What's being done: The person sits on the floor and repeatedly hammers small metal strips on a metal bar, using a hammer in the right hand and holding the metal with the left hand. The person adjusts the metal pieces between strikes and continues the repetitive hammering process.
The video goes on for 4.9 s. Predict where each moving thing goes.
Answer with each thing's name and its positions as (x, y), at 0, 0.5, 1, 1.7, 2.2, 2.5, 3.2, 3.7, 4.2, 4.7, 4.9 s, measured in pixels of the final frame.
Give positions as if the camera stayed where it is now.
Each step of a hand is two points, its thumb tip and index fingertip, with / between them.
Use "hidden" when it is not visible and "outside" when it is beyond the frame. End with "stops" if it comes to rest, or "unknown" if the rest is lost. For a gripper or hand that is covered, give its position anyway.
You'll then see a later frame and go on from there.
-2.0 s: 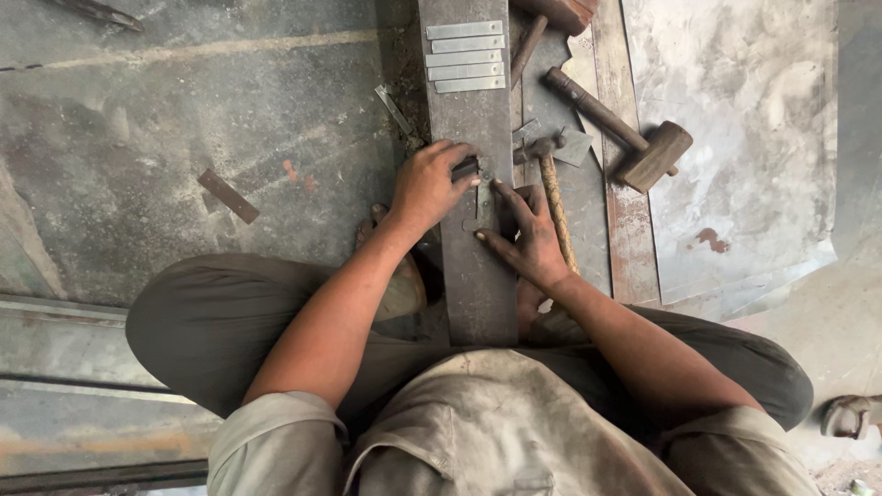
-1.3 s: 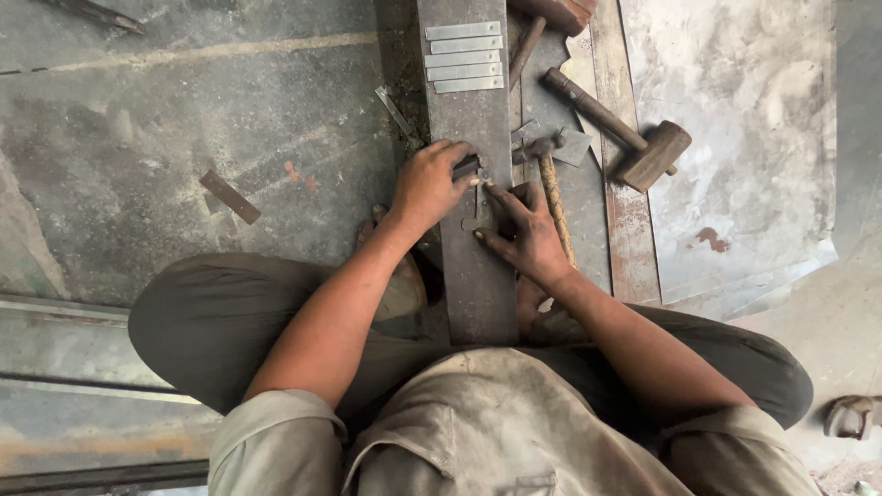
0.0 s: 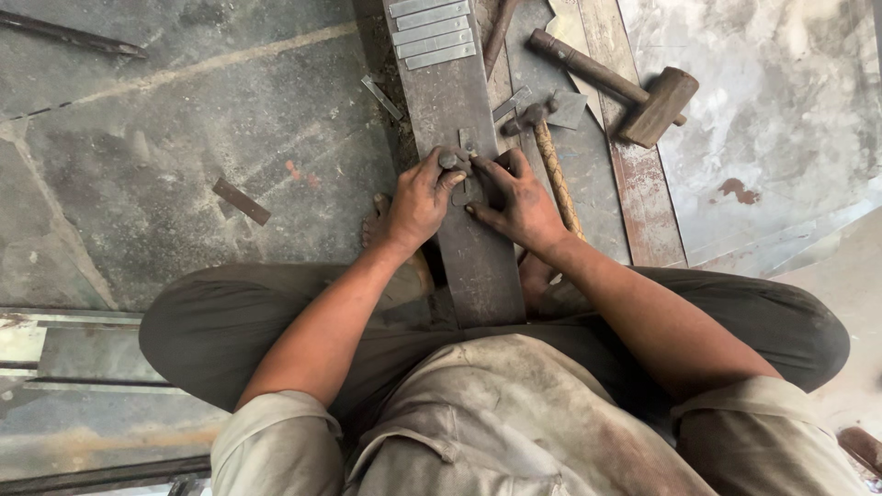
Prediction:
ball-peen hammer with yellowish handle: (547, 157) (547, 157) (545, 157) (540, 170) (584, 135) (597, 144) (609, 144) (583, 163) (597, 222) (565, 155) (564, 157)
short dark steel punch: (449, 163) (463, 172) (468, 160) (476, 160) (484, 238) (465, 215) (446, 151) (450, 155) (469, 164) (446, 152) (447, 151)
notched dull metal template: (464, 185) (469, 185) (473, 180) (473, 180) (498, 221) (491, 261) stops
left hand: (464, 172)/(461, 152) (466, 178)/(458, 153) (470, 169)/(464, 144) (471, 172)/(474, 149) (480, 265)/(500, 249) (482, 225)/(476, 216) (464, 163)/(447, 142) (468, 165)/(457, 153) (477, 175)/(472, 148) (462, 163)/(449, 146) (467, 162)/(452, 146)
right hand: (473, 213)/(477, 156) (472, 210)/(478, 152) (532, 184)/(552, 194) (570, 235)/(587, 214) (595, 224)/(612, 192) (594, 229)/(608, 215) (571, 219)/(588, 219) (580, 231)/(578, 203) (582, 264)/(585, 257) (587, 213)/(590, 214) (580, 214)/(581, 215)

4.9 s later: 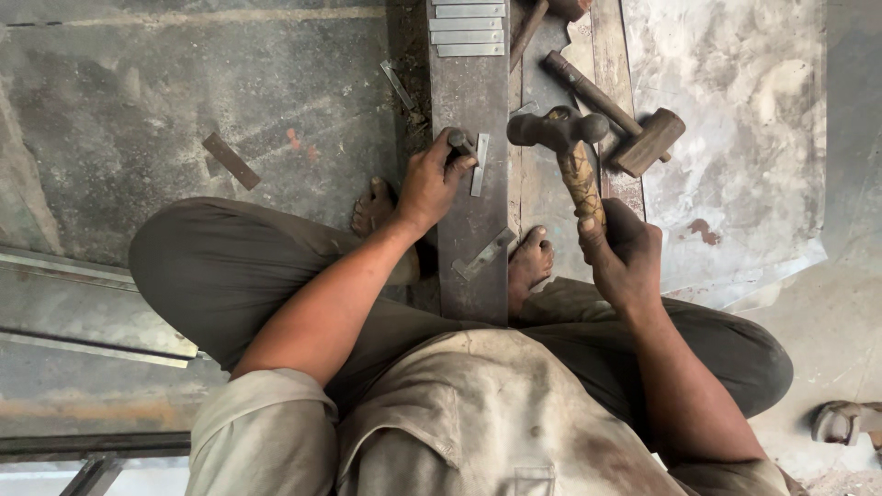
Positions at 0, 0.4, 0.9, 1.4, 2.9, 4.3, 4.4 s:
ball-peen hammer with yellowish handle: (573, 161) (710, 207) (844, 346) (702, 218) (551, 182) (568, 189) (575, 196)
short dark steel punch: (460, 142) (478, 152) (484, 160) (472, 148) (427, 117) (401, 101) (434, 96)
small silver metal strip: (480, 164) (480, 164) (480, 164) (480, 164) (480, 171) (384, 98) (377, 92)
left hand: (477, 156)/(465, 138) (484, 166)/(478, 136) (483, 173)/(480, 146) (478, 163)/(473, 142) (478, 137)/(417, 116) (425, 93)/(400, 91) (449, 94)/(433, 77)
right hand: (582, 215)/(579, 219) (675, 268)/(652, 248) outside (643, 267)/(662, 259) (570, 210)/(576, 200) (553, 221)/(572, 215) (555, 218)/(577, 200)

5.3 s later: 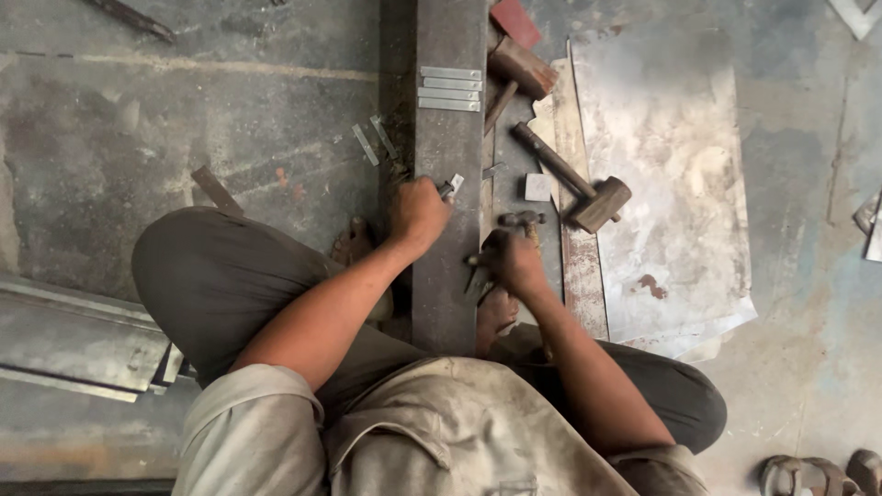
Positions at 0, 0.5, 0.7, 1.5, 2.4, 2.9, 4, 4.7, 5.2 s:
short dark steel punch: (444, 190) (423, 174) (435, 186) (432, 183) (435, 188) stops
notched dull metal template: (477, 276) (455, 211) (449, 226) (451, 209) (450, 219) stops
small silver metal strip: (453, 185) (452, 206) (452, 205) (449, 197) stops
left hand: (449, 200)/(434, 198) (438, 182)/(425, 177) (446, 192)/(439, 175) (444, 189)/(437, 169) (447, 194)/(442, 175) stops
right hand: (475, 256)/(489, 246) (469, 215)/(476, 182) (450, 260)/(473, 195) (459, 230)/(471, 176) (451, 251)/(466, 220) (457, 251)/(466, 217) (458, 253)/(466, 217) (460, 254)/(465, 213) (461, 253)/(458, 214)

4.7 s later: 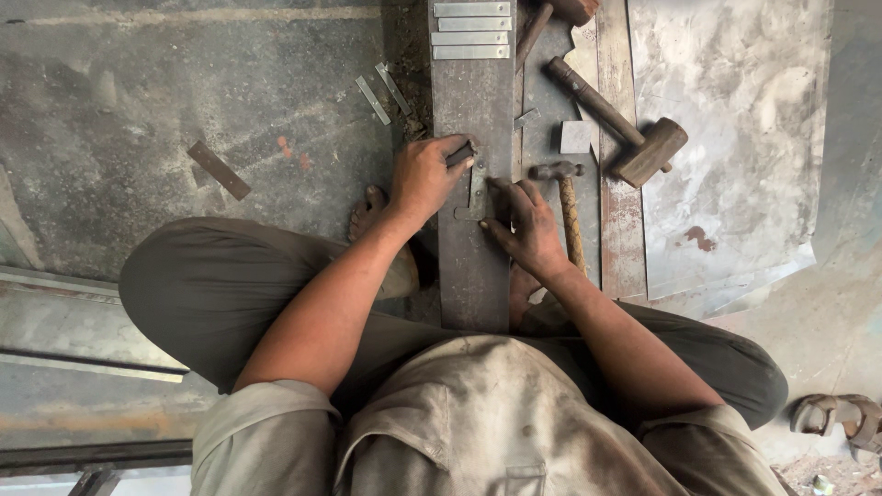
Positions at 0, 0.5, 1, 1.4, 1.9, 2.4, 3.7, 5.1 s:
short dark steel punch: (459, 154) (460, 154) (460, 154) (453, 146) (445, 154) (458, 181) (457, 175) (469, 165)
left hand: (473, 161)/(466, 138) (475, 160)/(467, 136) (474, 159)/(467, 137) (467, 151)/(456, 140) (468, 171)/(457, 151) (476, 190)/(471, 173) (476, 185)/(470, 170) (485, 177)/(475, 144)
right hand: (489, 226)/(494, 181) (490, 225)/(485, 183) (488, 227)/(488, 182) (484, 228)/(484, 180) (479, 225)/(485, 179) (479, 226)/(481, 176) (483, 220)/(480, 175) (538, 212)/(550, 206)

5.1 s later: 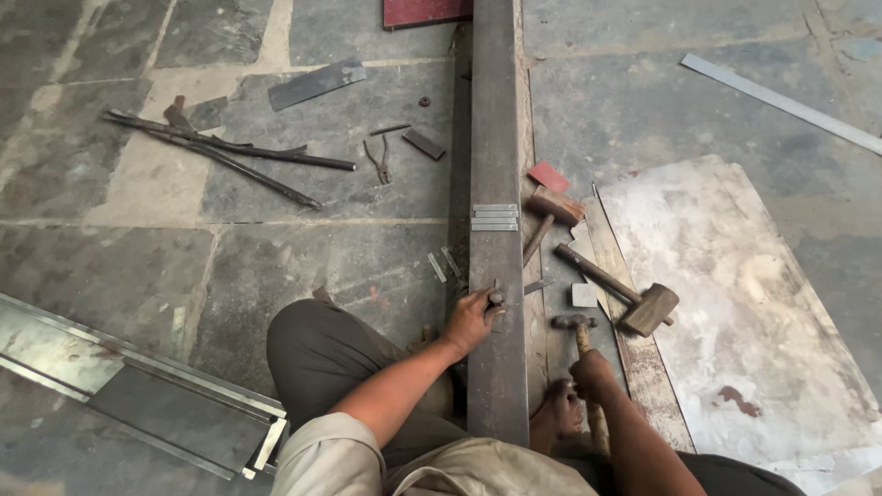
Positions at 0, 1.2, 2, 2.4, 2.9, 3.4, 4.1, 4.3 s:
ball-peen hammer with yellowish handle: (587, 361) (591, 385) (607, 390) (623, 368) (737, 337) (768, 391) (688, 367) (568, 335)
short dark steel punch: (495, 298) (492, 292) (466, 257) (489, 290) (495, 298) (505, 306) stops
notched dull metal template: hidden (500, 296) (489, 264) stops
left hand: (507, 306)/(499, 284) (501, 311)/(482, 288) (480, 257)/(479, 267) (500, 303)/(492, 284) (500, 308)/(494, 284) (505, 317)/(508, 296) (502, 318)/(509, 296) (497, 318)/(510, 305)
right hand: (565, 362)/(579, 362) (519, 364)/(528, 357) (520, 358)/(524, 352) (523, 351)/(527, 351) (613, 331)/(629, 323) (856, 429)/outside (745, 366)/(780, 358) (592, 364)/(591, 346)

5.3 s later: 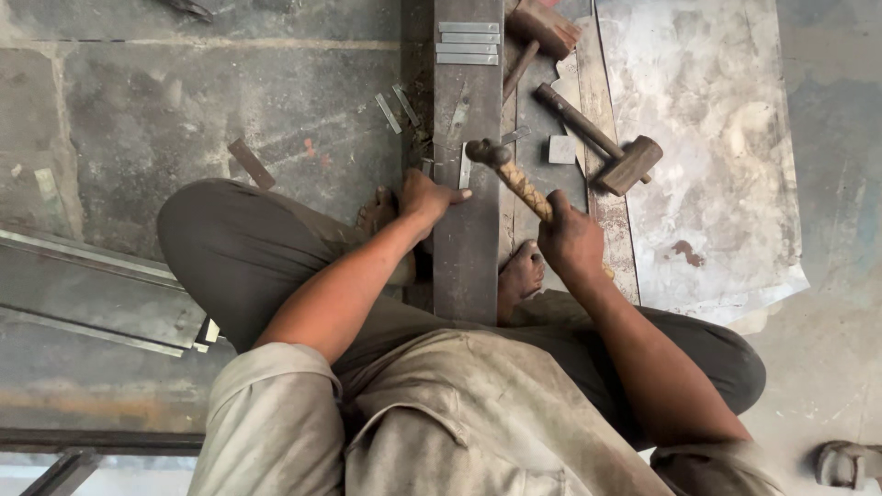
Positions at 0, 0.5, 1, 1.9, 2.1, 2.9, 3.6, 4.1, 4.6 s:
ball-peen hammer with yellowish handle: (521, 186) (514, 185) (553, 199) (547, 246) stops
short dark steel punch: (426, 168) (423, 184) (411, 179) (371, 90) (393, 49) (426, 62) (460, 156) (446, 131) (436, 141)
notched dull metal template: (459, 113) (459, 113) (459, 113) (459, 113) (459, 113) (459, 113) (459, 113) (460, 111) (429, 119)
small silver metal strip: (464, 167) (464, 167) (442, 183) (392, 120) stops
small silver metal strip: (467, 59) (467, 59) (467, 59) (467, 59) (467, 59) (468, 73) (492, 145) (476, 166) (474, 150)
left hand: (467, 193)/(423, 176) (465, 206)/(450, 211) (444, 202)/(430, 199) (396, 78)/(397, 107) (423, 55)/(401, 83) (447, 72)/(424, 77) (481, 167)/(470, 163) (458, 141)/(435, 119) (457, 157)/(450, 153)
right hand: (550, 221)/(552, 206) (540, 214)/(542, 199) (535, 225)/(545, 213) (532, 238)/(530, 230) (507, 202)/(521, 197) (475, 195)/(500, 192) (493, 139)/(493, 134) (468, 196)/(486, 155) (478, 163)/(486, 150)

